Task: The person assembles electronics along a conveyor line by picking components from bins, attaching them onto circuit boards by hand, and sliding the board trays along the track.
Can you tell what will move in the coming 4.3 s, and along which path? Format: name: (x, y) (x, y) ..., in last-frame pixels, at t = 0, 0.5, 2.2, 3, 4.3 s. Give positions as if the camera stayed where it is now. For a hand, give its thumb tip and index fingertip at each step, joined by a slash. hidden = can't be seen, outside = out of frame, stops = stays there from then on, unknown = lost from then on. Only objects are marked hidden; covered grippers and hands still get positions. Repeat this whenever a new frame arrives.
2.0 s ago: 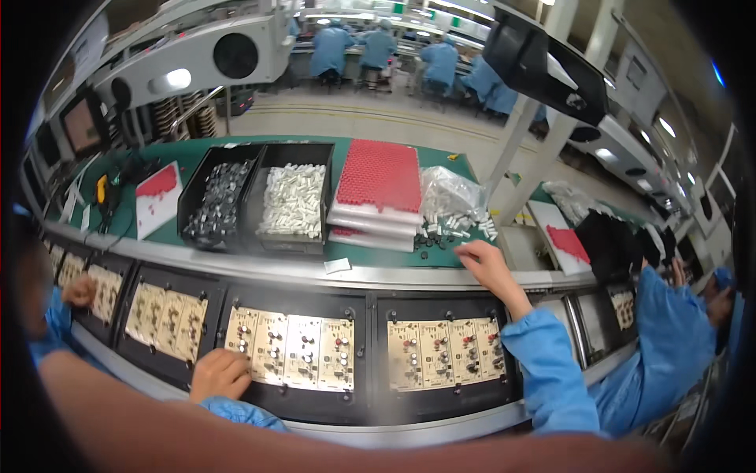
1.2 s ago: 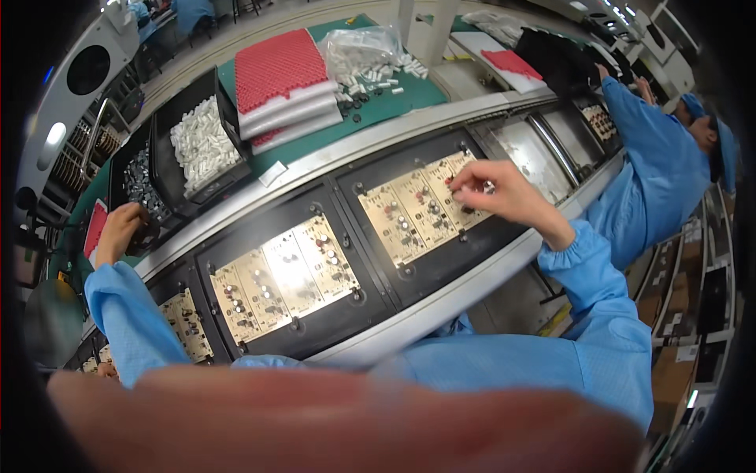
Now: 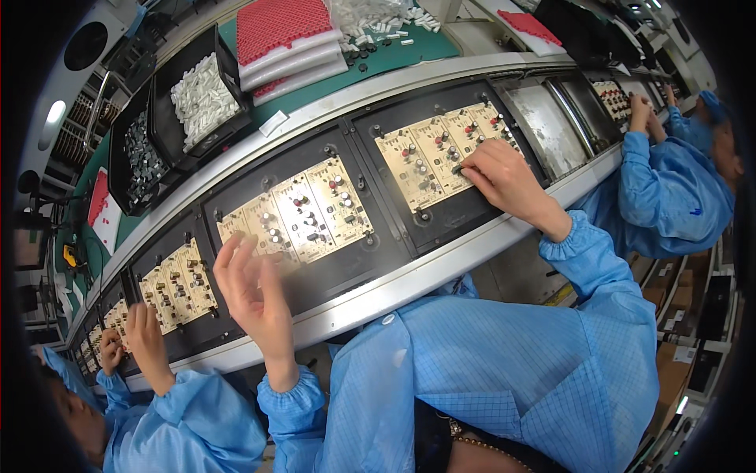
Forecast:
left hand: (264, 259)/(251, 238) (273, 257)/(262, 234) (304, 258)/(299, 237) (319, 251)/(318, 231) (333, 131)/(336, 116)
right hand: (468, 172)/(470, 166) (471, 174)/(473, 167) (455, 173)/(450, 165) (444, 180)/(447, 175) (446, 164)/(448, 147)

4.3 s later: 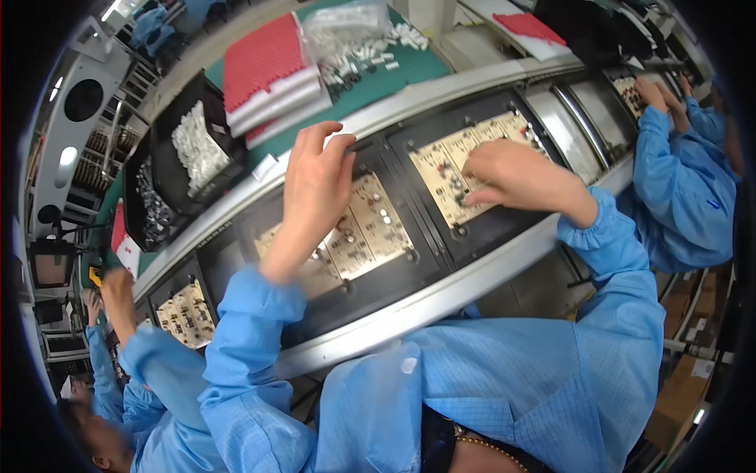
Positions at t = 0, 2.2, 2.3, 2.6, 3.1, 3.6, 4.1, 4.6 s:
black tray with circuit boards: (476, 166) (476, 166) (476, 166) (476, 166) (476, 166) (491, 158) (513, 148) (513, 148)
left hand: (347, 158)/(349, 142) (425, 138)/(424, 134) (424, 143)/(423, 139) (429, 146)/(425, 143) (435, 143)/(433, 139) (440, 145)/(438, 141) (369, 83)/(373, 77) (382, 86)/(379, 82)
right hand: (468, 185)/(469, 166) (473, 131)/(468, 120) (474, 132)/(470, 122) (477, 126)/(476, 121) (480, 125)/(480, 121) (450, 78)/(446, 72) (405, 53)/(411, 49) (423, 97)/(417, 96)

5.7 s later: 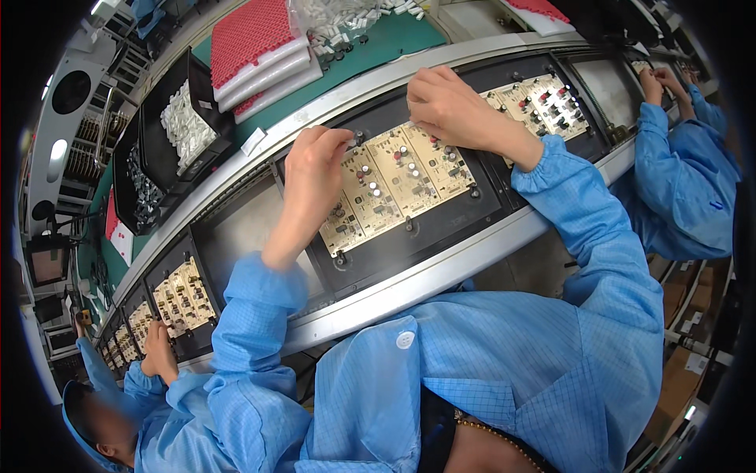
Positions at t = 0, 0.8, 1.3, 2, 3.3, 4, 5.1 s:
black tray with circuit boards: (389, 184) (395, 175) (398, 173) (396, 177) (438, 159) stops
small black component: hidden hidden hidden hidden hidden (463, 164) (484, 154)
left hand: (342, 146)/(347, 135) (384, 134)/(383, 131) (377, 139)/(388, 128) (334, 242)/(316, 192) (395, 39)/(393, 30) (380, 127)/(384, 113) (410, 187)/(410, 180)
right hand: (419, 123)/(423, 119) (444, 92)/(440, 86) (456, 86)/(459, 81) (394, 60)/(396, 53) (478, 125)/(471, 119) (475, 164)/(479, 159) (420, 20)/(429, 18)

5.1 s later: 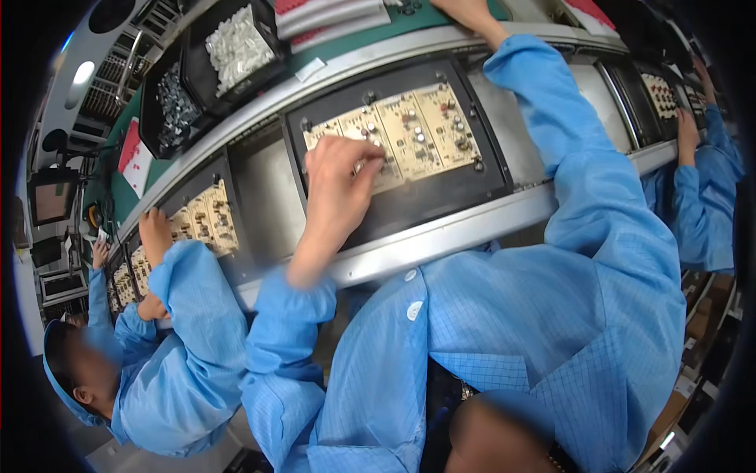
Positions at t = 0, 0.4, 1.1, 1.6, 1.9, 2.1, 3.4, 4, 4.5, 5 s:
left hand: (375, 169)/(375, 161) (403, 170)/(406, 162) (410, 168)/(422, 160) (425, 164)/(439, 155) (316, 177)/(316, 157) (332, 209)/(328, 194) (316, 231)/(313, 221) (309, 209)/(308, 200) (305, 223)/(304, 215) (303, 222)/(301, 214)
right hand: outside (463, 91)/(467, 81) (461, 95)/(466, 86) (456, 104)/(461, 92) (466, 137)/(463, 125) (427, 160)/(422, 151) (400, 20)/(399, 17) (400, 58)/(403, 57) (385, 174)/(388, 171) (384, 172)/(386, 167)

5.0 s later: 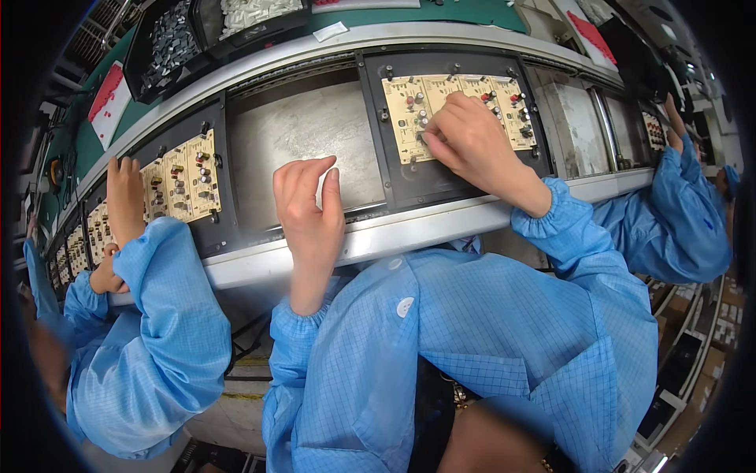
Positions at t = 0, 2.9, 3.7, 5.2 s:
left hand: (333, 174)/(333, 164) (166, 186)/(160, 171) (213, 277)/(226, 212) (222, 29)/(220, 22)

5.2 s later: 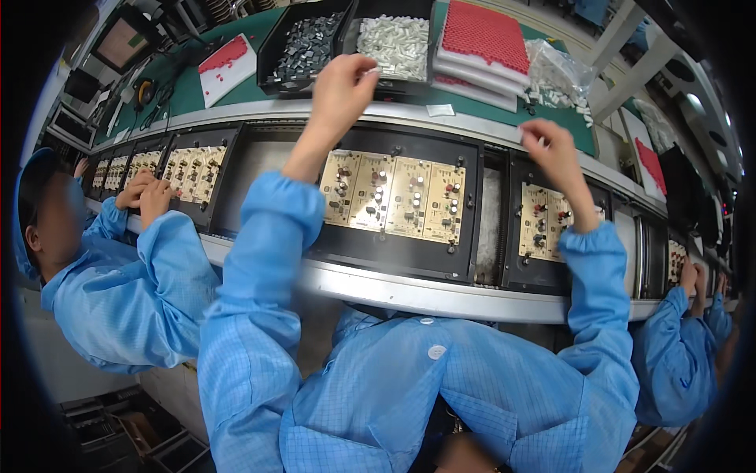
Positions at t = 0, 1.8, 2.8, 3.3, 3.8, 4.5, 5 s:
small white connector: hidden (462, 164) (446, 166) (449, 168) hidden hidden hidden
left hand: (374, 73)/(373, 65) (367, 53)/(362, 49) (384, 58)/(391, 48) (407, 131)/(420, 123) (408, 153)/(419, 146) (335, 156)/(338, 146) (330, 172)/(329, 154)
right hand: (527, 136)/(522, 129) (470, 170)/(470, 160) (458, 170)/(459, 165) (455, 171)/(456, 166) (423, 171)/(417, 153) (431, 164)/(433, 159) (444, 156)/(441, 145)

